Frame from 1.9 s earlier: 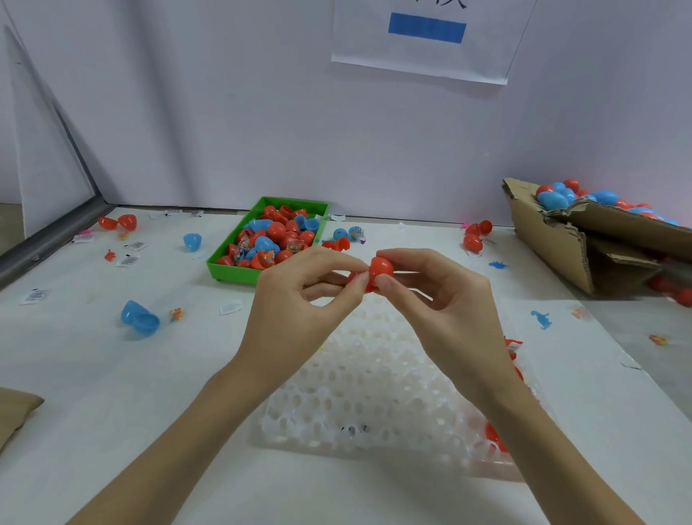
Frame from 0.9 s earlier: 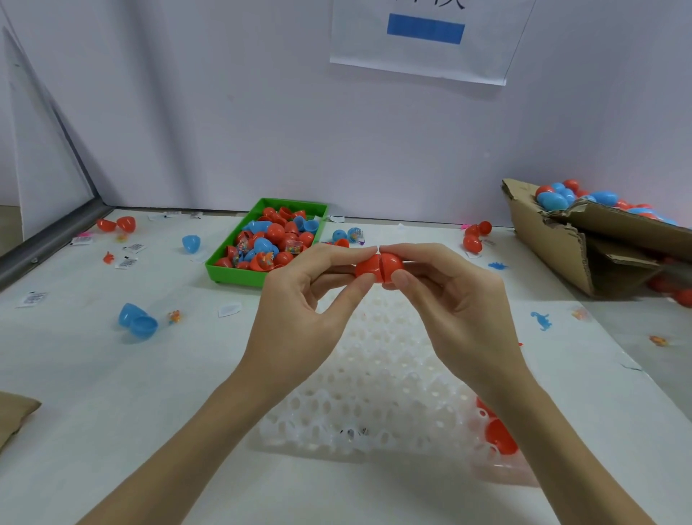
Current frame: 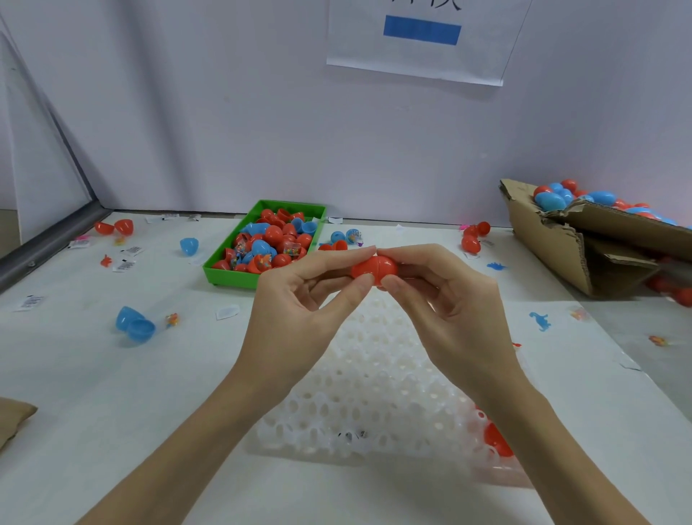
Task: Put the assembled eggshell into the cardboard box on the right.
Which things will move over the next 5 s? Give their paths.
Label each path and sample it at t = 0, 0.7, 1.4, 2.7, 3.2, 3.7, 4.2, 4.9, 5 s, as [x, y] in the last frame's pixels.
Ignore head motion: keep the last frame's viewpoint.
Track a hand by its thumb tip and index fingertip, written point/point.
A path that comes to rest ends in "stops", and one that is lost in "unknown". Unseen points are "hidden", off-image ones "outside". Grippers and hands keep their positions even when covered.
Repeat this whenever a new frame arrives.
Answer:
red plastic eggshell: [374, 268] [352, 275] [357, 286] [375, 257] [384, 263] [393, 263] [379, 267] [375, 271] [374, 271]
left hand: [368, 281]/[371, 249] [359, 292]/[358, 245] [364, 297]/[370, 264] [374, 286]/[368, 225] [375, 284]/[387, 236] [355, 255]/[378, 240] [373, 274]/[370, 258] [376, 289]/[367, 259] [377, 286]/[367, 257]
right hand: [388, 281]/[384, 256] [369, 284]/[364, 275] [374, 289]/[346, 285] [385, 273]/[377, 249] [383, 279]/[388, 262] [372, 277]/[395, 257] [397, 267]/[390, 264] [391, 273]/[383, 258] [397, 269]/[383, 262]

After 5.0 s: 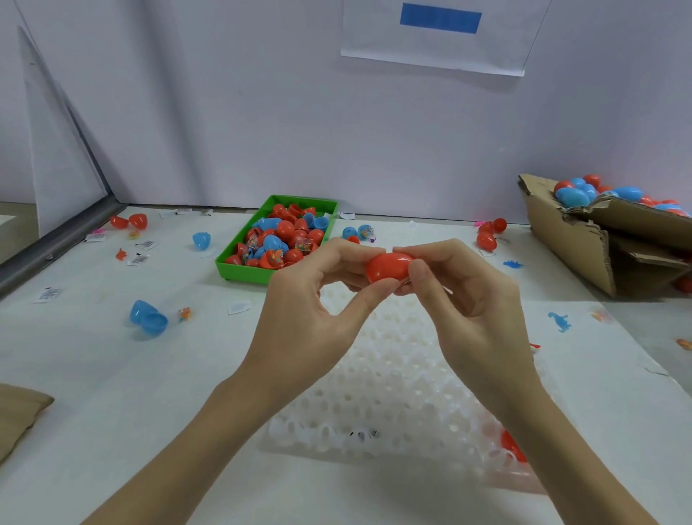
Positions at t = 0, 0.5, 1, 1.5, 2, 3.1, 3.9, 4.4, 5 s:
red plastic eggshell: [389, 267] [395, 269] [377, 271] [387, 279] [383, 278] [380, 293] hidden hidden hidden
red plastic eggshell: [510, 444] [510, 444] [510, 444] [510, 444] [510, 444] [510, 444] [510, 444] [510, 444] [518, 425]
left hand: [392, 283]/[381, 253] [380, 281]/[386, 244] [394, 286]/[393, 246] [396, 283]/[400, 261] [389, 280]/[398, 255] [377, 266]/[399, 290] [331, 247]/[363, 296] [474, 386]/[471, 373] [545, 489]/[520, 475]
right hand: [413, 265]/[399, 258] [412, 270]/[371, 259] [392, 276]/[349, 267] [397, 268]/[346, 272] [397, 269]/[351, 266] [365, 315]/[371, 260] [573, 153]/[554, 155] [480, 314]/[473, 315] [500, 385]/[495, 383]

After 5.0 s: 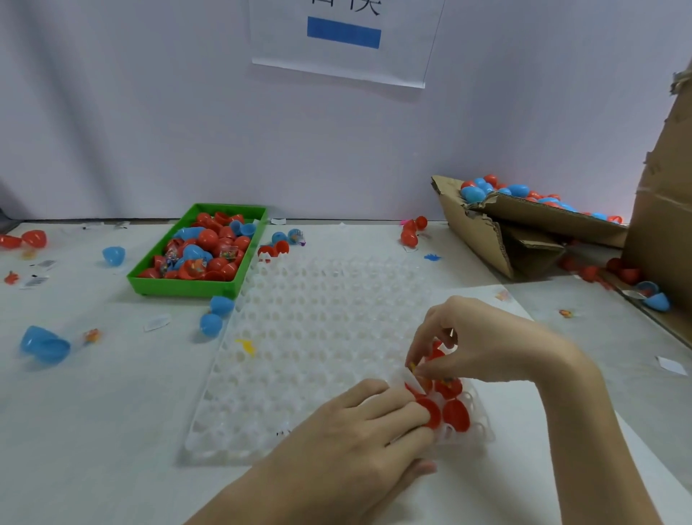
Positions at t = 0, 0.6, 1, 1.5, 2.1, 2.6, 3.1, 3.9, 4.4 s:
red plastic eggshell: [422, 399] [339, 328] [321, 301] [303, 308] [301, 295] [306, 297] [304, 297] [308, 288] [308, 284]
left hand: [439, 452]/[426, 444] [356, 334]/[328, 322] [326, 311]/[322, 286] [321, 313]/[313, 295] [316, 306]/[304, 259] [309, 303]/[300, 296] [307, 309]/[308, 291] [311, 302]/[307, 255] [312, 303]/[302, 258]
right hand: [412, 367]/[406, 366] [358, 315]/[364, 316] [333, 290]/[344, 284] [318, 295]/[326, 289] [325, 291]/[318, 277] [324, 289]/[317, 279] [315, 295]/[313, 278] [321, 292]/[319, 268] [331, 280]/[317, 258]

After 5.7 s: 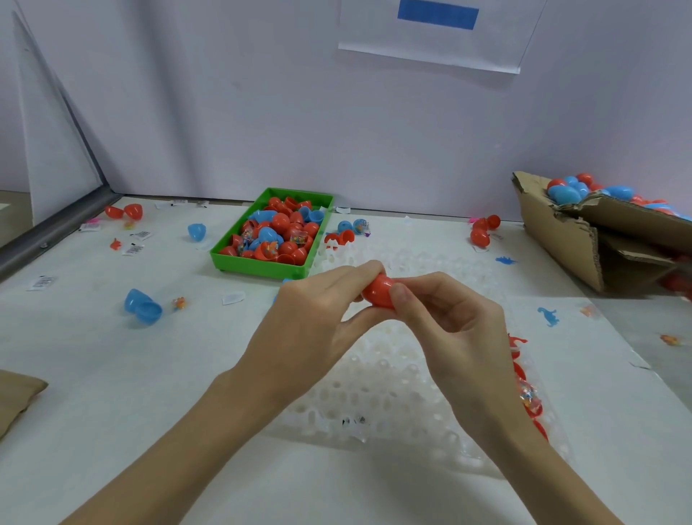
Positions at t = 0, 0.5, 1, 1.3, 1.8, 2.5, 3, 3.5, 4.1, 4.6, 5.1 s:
red plastic eggshell: [382, 291] [392, 287] [393, 286] [402, 290] [393, 290] [392, 289] [390, 298] [465, 204] hidden hidden hidden
red plastic eggshell: [517, 363] [517, 363] [517, 363] [517, 363] [517, 363] [517, 363] [517, 363] [517, 363] [517, 363] [516, 361] [497, 302]
left hand: [391, 306]/[378, 269] [402, 302]/[404, 246] [399, 301]/[406, 244] [372, 261]/[384, 264] [375, 278]/[393, 287] [380, 269]/[421, 298] [385, 284]/[409, 308] [338, 244]/[372, 275] [357, 262]/[376, 294] [374, 282]/[390, 315] [402, 314]/[399, 306]
right hand: [396, 292]/[387, 282] [407, 284]/[384, 264] [410, 279]/[380, 273] [378, 308]/[408, 273] [391, 303]/[394, 261] [374, 312]/[388, 260] [386, 307]/[386, 282] [472, 203]/[461, 196] [492, 260]/[479, 260] [501, 342]/[498, 339] [494, 284]/[498, 284]

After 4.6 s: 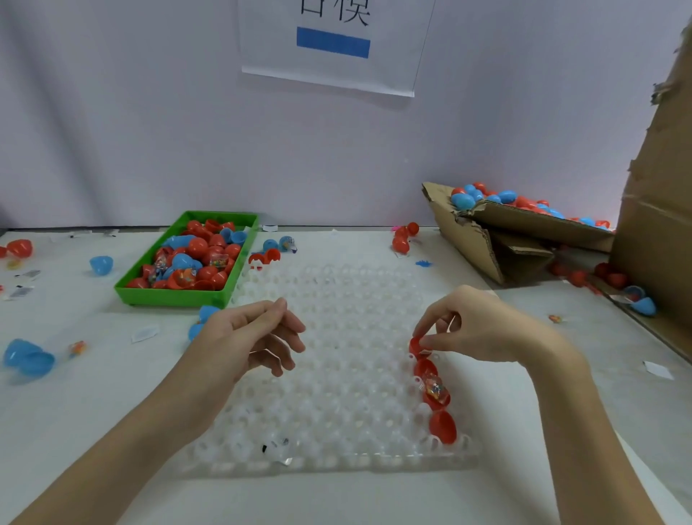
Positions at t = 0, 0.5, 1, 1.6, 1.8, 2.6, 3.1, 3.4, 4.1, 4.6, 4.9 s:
red plastic eggshell: [422, 358] [396, 307] [309, 316] [295, 306] [292, 309] [260, 305] [263, 303] [262, 302] [274, 317] [269, 305] [275, 302]
small red toy figure: hidden hidden hidden [311, 288] [304, 307] [281, 372] [285, 371] [309, 310] hidden hidden hidden
left hand: [283, 301]/[303, 332] [313, 329]/[311, 322] [322, 336]/[307, 301] [311, 319]/[302, 263] [308, 320]/[309, 282] [262, 304]/[264, 282] [263, 305]/[278, 281] [281, 307]/[278, 284] [298, 318]/[296, 311] [288, 306]/[276, 290] [293, 314]/[292, 285]
right hand: [415, 342]/[412, 340] [401, 289]/[404, 289] [328, 301]/[340, 310] [313, 300]/[318, 300] [317, 300]/[316, 300] [280, 364]/[280, 362] [283, 357]/[286, 363] [321, 299]/[320, 303] [312, 308]/[302, 312] [304, 312]/[289, 296] [309, 305]/[294, 288]

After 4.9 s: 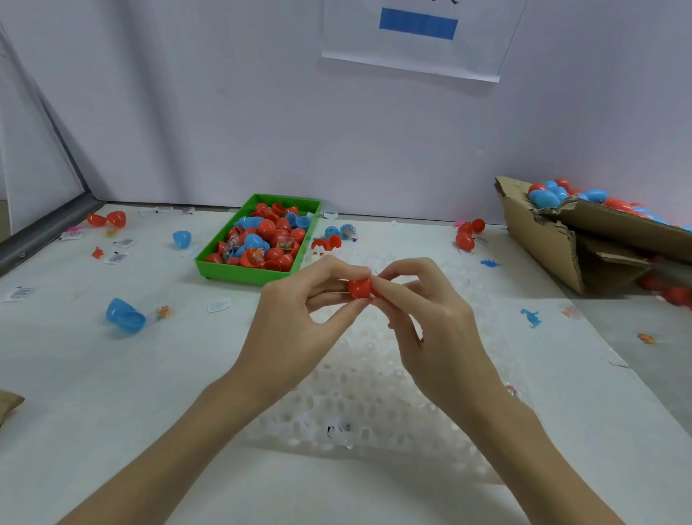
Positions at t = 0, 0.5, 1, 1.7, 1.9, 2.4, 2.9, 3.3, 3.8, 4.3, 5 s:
red plastic eggshell: [361, 288] [372, 281] [372, 287] [374, 276] [368, 289] [365, 287] [369, 288] [369, 291] [369, 294] [375, 292] [373, 289]
left hand: [367, 302]/[368, 273] [372, 299]/[368, 259] [373, 305]/[369, 265] [369, 297]/[380, 250] [376, 314]/[385, 260] [378, 310]/[378, 266] [381, 311]/[383, 263] [381, 313]/[380, 256] [368, 310]/[377, 266] [379, 292]/[387, 270] [376, 292]/[366, 271]
right hand: [383, 294]/[368, 276] [384, 288]/[384, 270] [390, 288]/[379, 273] [383, 290]/[361, 272] [372, 303]/[352, 280] [372, 301]/[358, 279] [371, 307]/[364, 277] [372, 303]/[364, 285] [372, 303]/[365, 285] [372, 312]/[385, 291] [375, 306]/[386, 271]

